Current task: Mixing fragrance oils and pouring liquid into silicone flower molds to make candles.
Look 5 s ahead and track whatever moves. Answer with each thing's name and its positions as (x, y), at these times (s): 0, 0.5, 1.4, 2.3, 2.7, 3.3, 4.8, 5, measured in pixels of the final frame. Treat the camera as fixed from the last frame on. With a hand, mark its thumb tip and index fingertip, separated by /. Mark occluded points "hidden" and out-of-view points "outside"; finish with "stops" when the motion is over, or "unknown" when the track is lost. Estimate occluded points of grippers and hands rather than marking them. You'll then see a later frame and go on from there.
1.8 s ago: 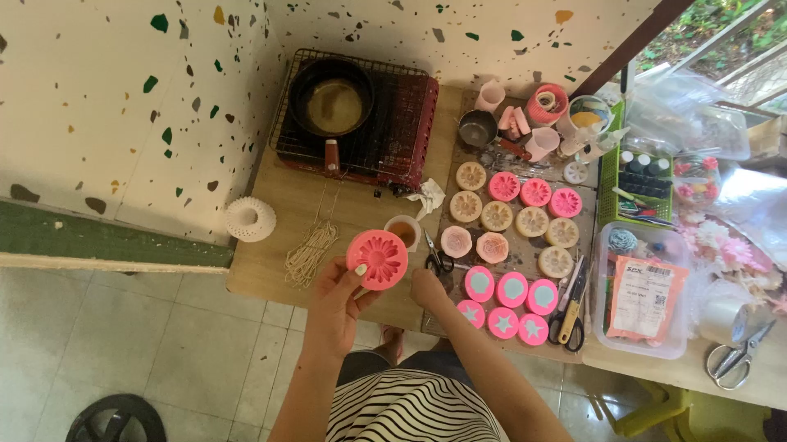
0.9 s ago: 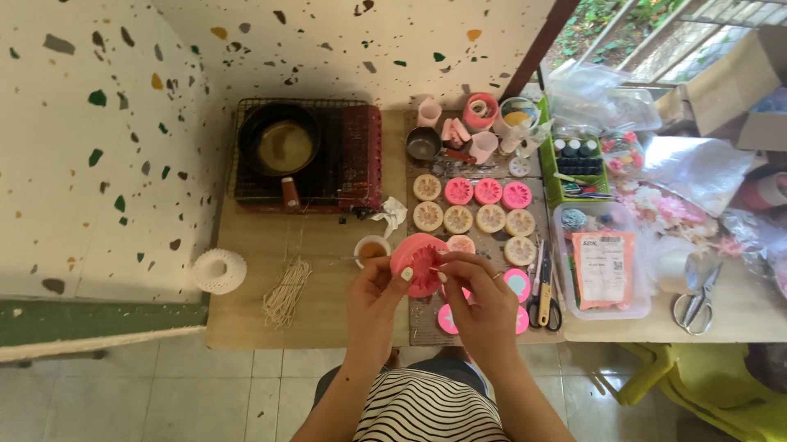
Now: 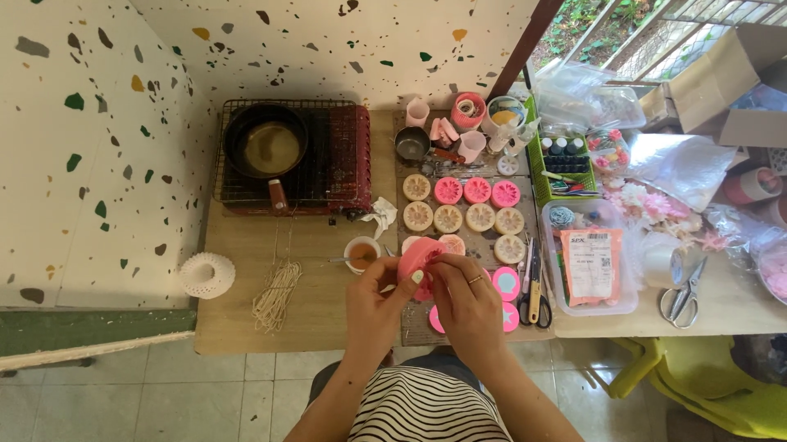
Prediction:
pink silicone flower mold: (421, 265) (420, 280) (460, 252) (461, 251) (460, 251) (457, 249) (527, 248) (532, 252)
left hand: (418, 273)/(414, 268) (418, 281)/(415, 282) (369, 303)/(370, 296) (360, 311)/(362, 300) (360, 308)/(364, 299) (348, 310)/(357, 317) (378, 283)/(390, 295) (365, 306)/(376, 319)
right hand: (436, 278)/(437, 265) (434, 287)/(433, 275) (465, 247)/(466, 241) (468, 250)/(471, 244) (472, 253)/(477, 250) (465, 243)/(464, 236) (524, 240)/(509, 238) (529, 246)/(520, 243)

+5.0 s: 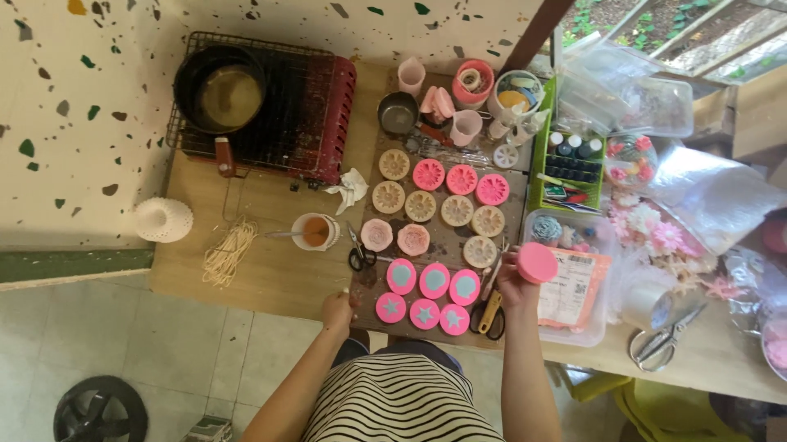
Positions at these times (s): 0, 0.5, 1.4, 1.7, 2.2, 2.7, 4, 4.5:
pink silicone flower mold: (536, 263) (396, 294) (314, 317) (331, 312) (334, 322) (340, 321) (450, 250) (450, 245)
thin metal rod: hidden hidden (511, 288) (507, 271) (500, 270) (452, 241) (481, 242) (481, 242)
left hand: (347, 283)/(358, 297) (376, 277)/(385, 281) (299, 314)/(309, 313) (310, 308)/(319, 308) (315, 320)/(322, 319) (319, 322)/(324, 321) (433, 249)/(435, 246) (396, 270)/(401, 272)
right hand: (535, 254)/(526, 249) (414, 289)/(415, 279) (500, 309)/(503, 310) (498, 297)/(501, 299) (493, 288)/(502, 294) (479, 247)/(482, 247) (464, 256)/(456, 247) (455, 250)/(461, 242)

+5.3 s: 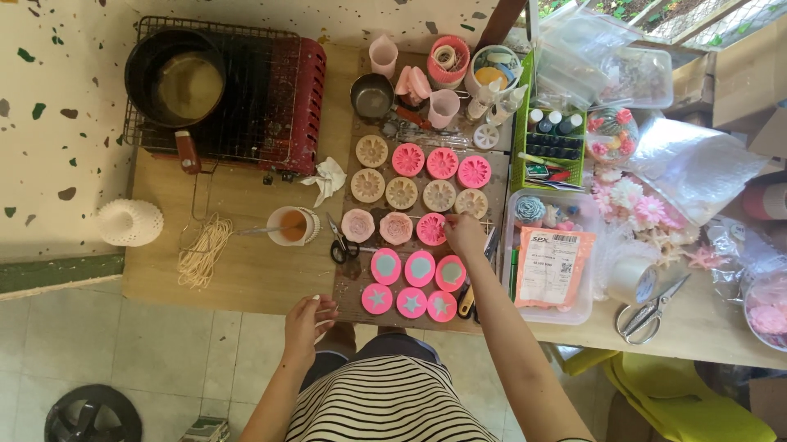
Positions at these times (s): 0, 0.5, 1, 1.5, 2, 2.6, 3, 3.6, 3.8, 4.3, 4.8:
left hand: (315, 298)/(327, 299) (321, 300)/(331, 300) (322, 301)/(333, 299) (326, 299)/(336, 296) (323, 305)/(333, 301) (327, 302)/(337, 298) (328, 301)/(338, 298) (365, 265)/(371, 266) (369, 263)/(370, 258) (383, 251)/(387, 257) (379, 250)/(383, 255)
right hand: (444, 223)/(447, 218) (443, 224)/(445, 216) (447, 221)/(448, 217) (420, 228)/(425, 216) (417, 225)/(418, 217) (410, 227)/(412, 221) (409, 225)/(414, 222) (402, 229)/(405, 222) (504, 192)/(506, 190) (544, 179)/(544, 178) (558, 166)/(559, 160)

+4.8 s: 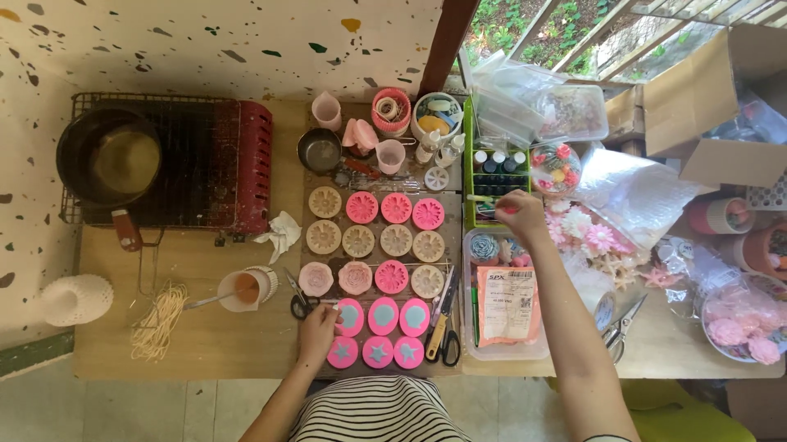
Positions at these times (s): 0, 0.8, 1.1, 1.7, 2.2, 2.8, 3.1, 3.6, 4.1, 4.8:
flat wooden stick: (505, 209) (413, 264) (393, 289) (513, 202) hidden hidden hidden hidden hidden hidden
flat wooden wick-holder stick: hidden hidden hidden hidden hidden hidden hidden hidden (492, 209) (420, 225)
left hand: (334, 309)/(339, 313) (352, 282)/(346, 274) (358, 281)/(355, 272) (349, 279)/(346, 275) (353, 281)/(350, 276) (352, 279)/(349, 274) (352, 280)/(349, 275) (353, 280)/(350, 277) (353, 280)/(351, 276) (353, 275)/(353, 268)
right hand: (497, 210)/(498, 205) (424, 274)/(418, 263) (401, 295)/(393, 285) (526, 216)/(527, 203) (513, 216)/(508, 200) (504, 202)/(504, 200) (486, 213)/(488, 207) (474, 231)/(474, 213) (488, 215)/(484, 209) (450, 231)/(454, 223)

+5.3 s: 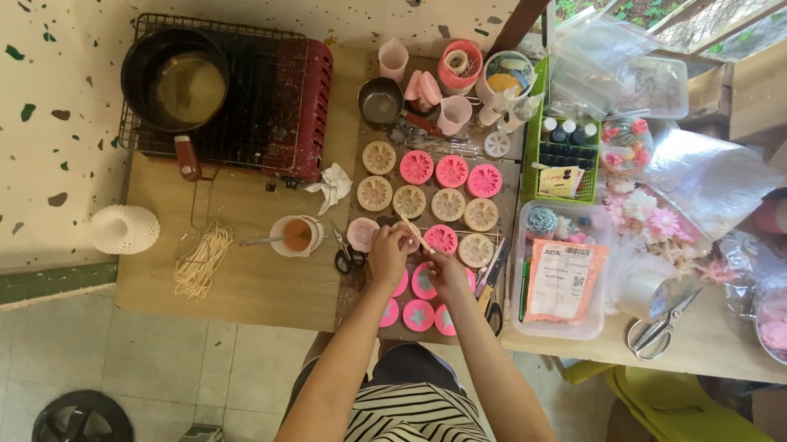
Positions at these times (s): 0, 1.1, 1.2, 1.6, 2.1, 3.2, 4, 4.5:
small metal spoon: (264, 241) (264, 241) (264, 241) (264, 241) (264, 241) (264, 241) (264, 241) (304, 262)
left hand: (410, 242)/(406, 236) (404, 241)/(404, 236) (405, 241)/(404, 237) (402, 241)/(402, 235) (403, 243)/(401, 240) (386, 274)/(382, 260) (352, 316)/(363, 290) (262, 325)/(261, 317)
right hand: (431, 252)/(427, 249) (424, 254)/(420, 247) (424, 255)/(421, 247) (422, 255)/(420, 247) (421, 257)/(418, 247) (432, 243)/(436, 236) (388, 350)/(376, 320) (310, 261)/(311, 251)

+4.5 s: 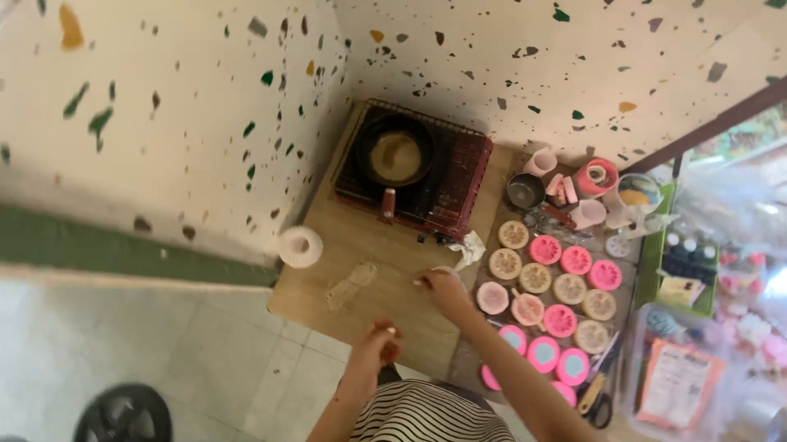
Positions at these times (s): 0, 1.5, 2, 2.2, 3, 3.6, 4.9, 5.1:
white plastic cup of orange wax: hidden (429, 270) (425, 271) (426, 271) (426, 260) (424, 263) (445, 247) (445, 247)
small metal spoon: (419, 282) (438, 267) (434, 269) (435, 268) (446, 259) (438, 264) (457, 254) (457, 254)
small clear fragrance bottle: (647, 227) (647, 227) (647, 227) (647, 227) (647, 227) (647, 227) (648, 196) (650, 211)
left hand: (387, 327)/(386, 321) (427, 297)/(430, 260) (425, 298)/(426, 264) (425, 297)/(427, 263) (424, 289)/(420, 253) (421, 295)/(418, 258) unknown
right hand: (420, 283)/(420, 276) (441, 276)/(442, 276) (434, 277)/(435, 279) (436, 274)/(437, 274) (461, 276)/(461, 271) (439, 273)/(440, 270) (652, 196)/(667, 199) (674, 206)/(692, 218)

